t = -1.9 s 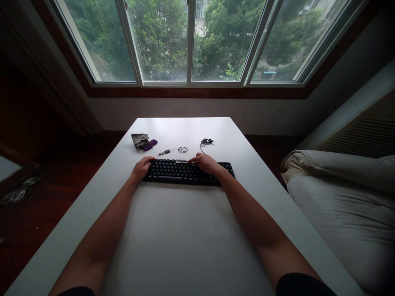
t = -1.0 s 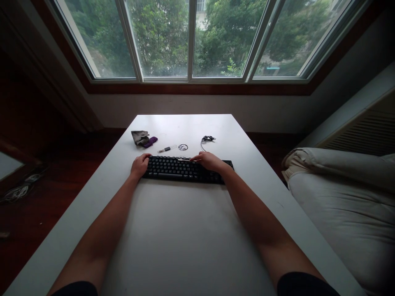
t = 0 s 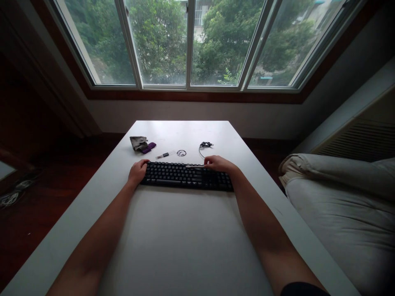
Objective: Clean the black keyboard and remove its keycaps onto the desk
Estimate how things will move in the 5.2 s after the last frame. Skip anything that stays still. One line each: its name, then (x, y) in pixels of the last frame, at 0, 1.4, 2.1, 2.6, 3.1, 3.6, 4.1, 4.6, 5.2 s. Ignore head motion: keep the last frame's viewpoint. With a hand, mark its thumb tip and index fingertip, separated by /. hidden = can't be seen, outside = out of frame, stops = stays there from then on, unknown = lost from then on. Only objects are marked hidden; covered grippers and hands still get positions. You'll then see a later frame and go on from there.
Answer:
thin cleaning brush: (197, 166) (207, 166) (214, 166) (218, 166) (216, 166) (222, 166) (223, 166) (234, 168) (215, 166)
right hand: (205, 167)/(206, 167) (216, 166)/(222, 167) (219, 165)/(227, 167) (225, 166)/(233, 168) (224, 164)/(231, 166) (230, 166)/(239, 168) (230, 165)/(239, 167) (239, 168)/(248, 170) (223, 166)/(230, 167)

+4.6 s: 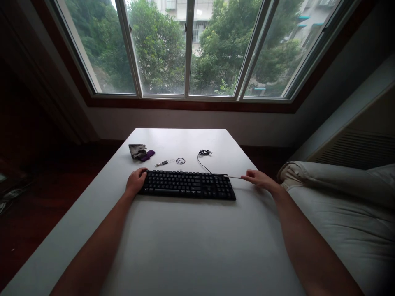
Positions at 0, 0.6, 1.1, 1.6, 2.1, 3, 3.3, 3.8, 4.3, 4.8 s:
thin cleaning brush: (235, 178) (216, 175) (236, 177) (216, 175) (193, 174) (162, 172) (155, 173) (166, 172) (176, 165) (164, 168)
left hand: (146, 173)/(148, 170) (145, 173)/(148, 170) (145, 173)/(147, 170) (143, 172)/(146, 168) (143, 173)/(146, 168) (143, 173)/(146, 169) (142, 173)/(146, 169) (155, 180)/(157, 172) (172, 198)/(175, 185) (168, 189)/(170, 178)
right hand: (240, 177)/(249, 180) (223, 175)/(231, 177) (242, 177)/(252, 180) (223, 174)/(231, 176) (201, 172)/(207, 174) (170, 172)/(169, 172) (164, 171)/(162, 172) (176, 173)/(174, 173) (185, 166)/(183, 164) (175, 169)/(170, 166)

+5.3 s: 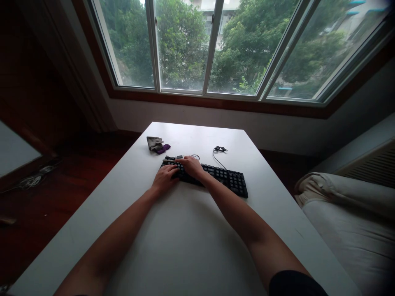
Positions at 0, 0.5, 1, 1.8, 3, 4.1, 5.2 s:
thin cleaning brush: (174, 161) (177, 161) (177, 162) (184, 162) (190, 165) (190, 165) (199, 166)
right hand: (182, 163)/(177, 161) (187, 164)/(181, 161) (188, 164)/(181, 161) (195, 167)/(188, 163) (201, 169)/(196, 167) (202, 169)/(198, 168) (213, 169)/(205, 165)

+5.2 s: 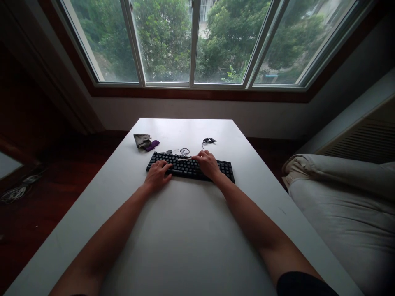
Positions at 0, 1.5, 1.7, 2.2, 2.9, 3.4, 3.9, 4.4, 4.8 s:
thin cleaning brush: (186, 159) (189, 160) (192, 161) (192, 160) (200, 162) (198, 161) (202, 161) (203, 161) (214, 161)
right hand: (200, 160)/(192, 157) (201, 162)/(196, 161) (204, 161)/(199, 161) (203, 161)/(200, 161) (210, 162)/(208, 161) (206, 159)/(208, 161) (212, 157)/(214, 160) (214, 157)/(215, 159) (224, 156)/(225, 159)

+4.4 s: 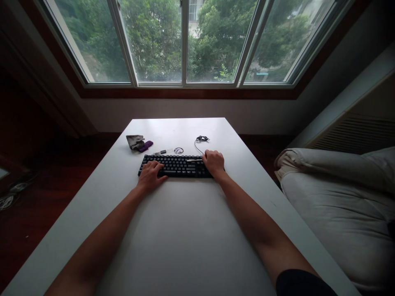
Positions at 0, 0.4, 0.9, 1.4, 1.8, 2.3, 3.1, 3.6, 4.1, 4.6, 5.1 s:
thin cleaning brush: (196, 160) (206, 159) (207, 160) (209, 162) (207, 160) (215, 160) (203, 168) (203, 158) (202, 158) (200, 163) (197, 162)
right hand: (205, 154)/(207, 157) (216, 154)/(216, 157) (216, 156)/(217, 159) (219, 157)/(220, 160) (217, 156)/(218, 159) (224, 155)/(225, 160) (206, 161)/(213, 173) (211, 160)/(210, 158) (207, 162)/(205, 161) (205, 167)/(204, 166) (201, 169)/(200, 166)

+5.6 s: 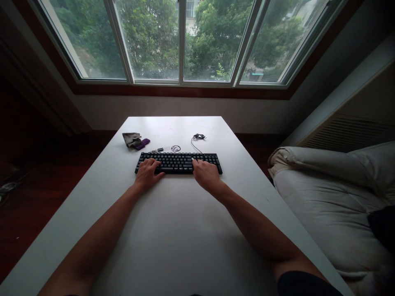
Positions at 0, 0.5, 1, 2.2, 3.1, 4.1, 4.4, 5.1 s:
thin cleaning brush: (193, 161) (195, 169) (206, 154) (207, 157) (219, 156) (214, 156) (221, 157) (219, 157)
right hand: (198, 168)/(195, 166) (203, 174)/(201, 176) (214, 153)/(212, 153) (217, 157)/(214, 156) (228, 153)/(229, 156) (224, 152)/(223, 155) (231, 153)/(230, 156) (229, 154)/(229, 157)

